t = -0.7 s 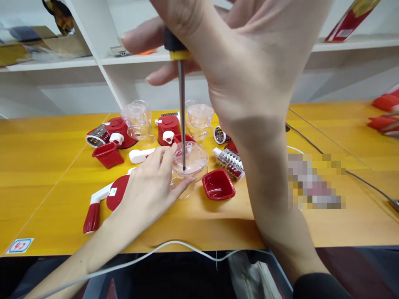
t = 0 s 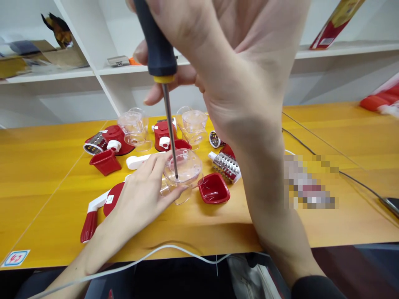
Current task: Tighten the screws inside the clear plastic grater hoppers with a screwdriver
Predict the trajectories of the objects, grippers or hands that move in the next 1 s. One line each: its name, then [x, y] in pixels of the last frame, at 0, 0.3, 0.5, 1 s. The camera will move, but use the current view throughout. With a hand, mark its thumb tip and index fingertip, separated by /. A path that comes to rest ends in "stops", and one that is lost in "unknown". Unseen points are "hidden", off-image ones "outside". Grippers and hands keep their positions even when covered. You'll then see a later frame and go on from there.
screwdriver with black and yellow handle: [165, 90] [164, 86] [169, 81] [166, 87]

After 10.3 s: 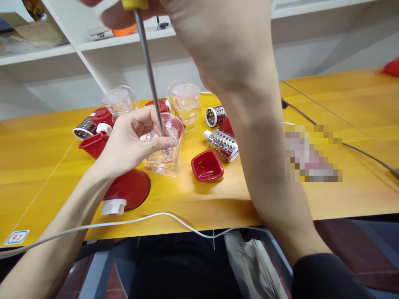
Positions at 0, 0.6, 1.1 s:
left hand: [185, 146]/[164, 140] [177, 143]/[163, 137] [179, 145]/[163, 140]

